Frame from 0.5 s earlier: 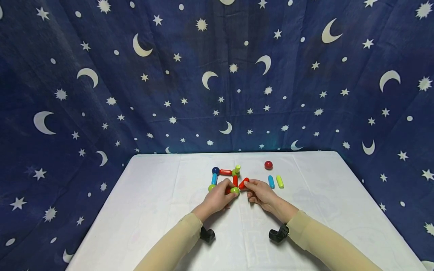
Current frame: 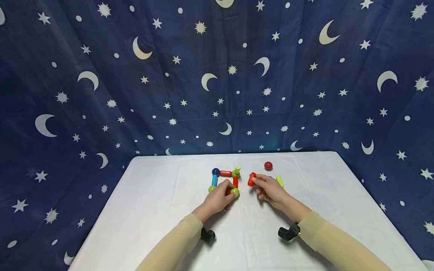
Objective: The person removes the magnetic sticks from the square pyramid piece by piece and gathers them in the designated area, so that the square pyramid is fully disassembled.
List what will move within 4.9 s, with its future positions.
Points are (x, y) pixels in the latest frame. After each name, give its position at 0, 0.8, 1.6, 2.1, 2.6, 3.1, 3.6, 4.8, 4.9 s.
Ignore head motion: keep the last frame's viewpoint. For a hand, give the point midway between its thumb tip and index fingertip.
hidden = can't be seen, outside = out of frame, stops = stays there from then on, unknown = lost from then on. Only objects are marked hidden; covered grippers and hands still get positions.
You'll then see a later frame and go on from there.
red magnetic stick: (252, 179) (288, 181) stops
yellow-green magnetic stick: (238, 169) (238, 169) (238, 169) (238, 169) (248, 181) stops
green magnetic ball: (236, 174) (236, 174) (236, 174) (236, 174) (246, 185) (243, 187) (238, 190) stops
red magnetic stick: (226, 173) (226, 173) (226, 173) (226, 173) (237, 181) stops
dark blue magnetic ball: (216, 172) (216, 172) (216, 172) (216, 172) (228, 175) (233, 170) stops
light blue magnetic stick: (214, 180) (214, 180) (214, 180) (214, 180) (222, 183) (224, 174) stops
green magnetic ball: (212, 189) (212, 189) (212, 189) (212, 189) (215, 189) (215, 178) (215, 174) stops
red magnetic stick: hidden (227, 193) (228, 192) (227, 193) (229, 198) (222, 190) (216, 182) stops
green magnetic ball: (235, 192) (235, 193) (234, 193) (234, 194) (236, 202) (224, 194) hidden hidden hidden
red magnetic stick: (235, 182) (235, 182) (235, 182) (235, 182) (241, 194) (233, 191) stops
left hand: (237, 195) (237, 194) (237, 195) (237, 196) (238, 204) (229, 194) (240, 191) stops
right hand: (255, 179) (290, 180) (290, 181) (292, 173) (251, 182) (245, 183) (246, 183) stops

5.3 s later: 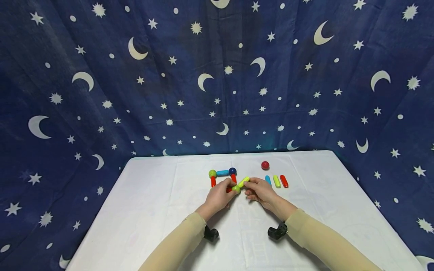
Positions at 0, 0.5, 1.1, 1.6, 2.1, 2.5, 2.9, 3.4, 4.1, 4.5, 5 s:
yellow-green magnetic stick: (244, 181) (244, 182) (244, 182) (244, 182) (244, 181) (244, 182) (245, 182) (245, 181) (276, 165) (296, 178) (294, 180)
right hand: (246, 183) (246, 183) (247, 182) (246, 182) (246, 182) (247, 182) (248, 182) (247, 182) (279, 165) (300, 176) (296, 179)

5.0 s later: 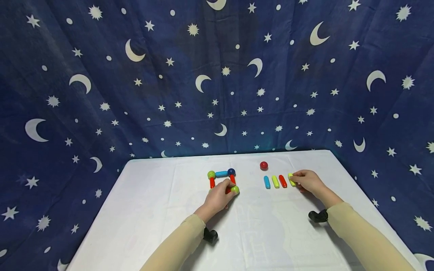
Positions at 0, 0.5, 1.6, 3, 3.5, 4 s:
dark blue magnetic ball: (231, 172) (231, 172) (231, 172) (229, 173) (228, 171) (223, 173)
left hand: (237, 191) (238, 191) (228, 189) (231, 196) (220, 199) (221, 204)
right hand: (295, 178) (294, 178) (258, 179) (238, 191) (241, 187) (239, 184)

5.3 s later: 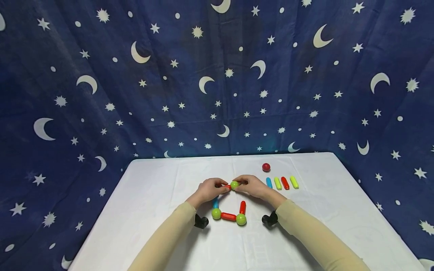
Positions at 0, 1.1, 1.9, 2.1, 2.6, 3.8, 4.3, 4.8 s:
green magnetic ball: (235, 185) (234, 186) (249, 168) (268, 157) (277, 165) stops
left hand: (230, 188) (229, 191) (224, 193) (219, 195) (218, 193) (225, 189) stops
right hand: (235, 186) (235, 187) (251, 168) (271, 158) (280, 166) (281, 167) (280, 155) (235, 188)

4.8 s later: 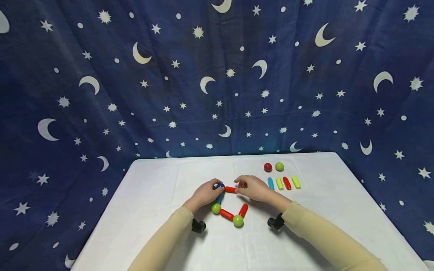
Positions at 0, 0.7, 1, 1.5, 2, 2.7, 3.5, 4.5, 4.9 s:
red magnetic stick: (231, 190) (230, 189) (230, 189) (230, 189) (230, 188) (250, 176) (306, 182) stops
right hand: (237, 188) (231, 192) (230, 192) (230, 192) (231, 191) (251, 176) (308, 181) stops

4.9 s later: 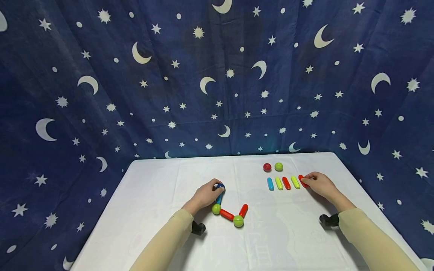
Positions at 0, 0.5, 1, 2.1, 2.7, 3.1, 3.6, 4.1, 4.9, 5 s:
dark blue magnetic ball: (220, 187) (221, 188) (233, 187) (239, 191) (240, 191) (240, 191) (241, 187) (275, 159) (293, 165) (292, 166)
light blue magnetic stick: (219, 199) (219, 196) (227, 193) (231, 194) stops
green magnetic ball: (238, 221) (238, 221) (232, 221) (226, 223) stops
red magnetic stick: (243, 211) (243, 210) (242, 214) (238, 220) stops
left hand: (224, 187) (221, 193) (229, 193) (233, 197) stops
right hand: (308, 181) (312, 174) (279, 171) (239, 192) (239, 192) (239, 192) (240, 188) (277, 159) (297, 165) (296, 165)

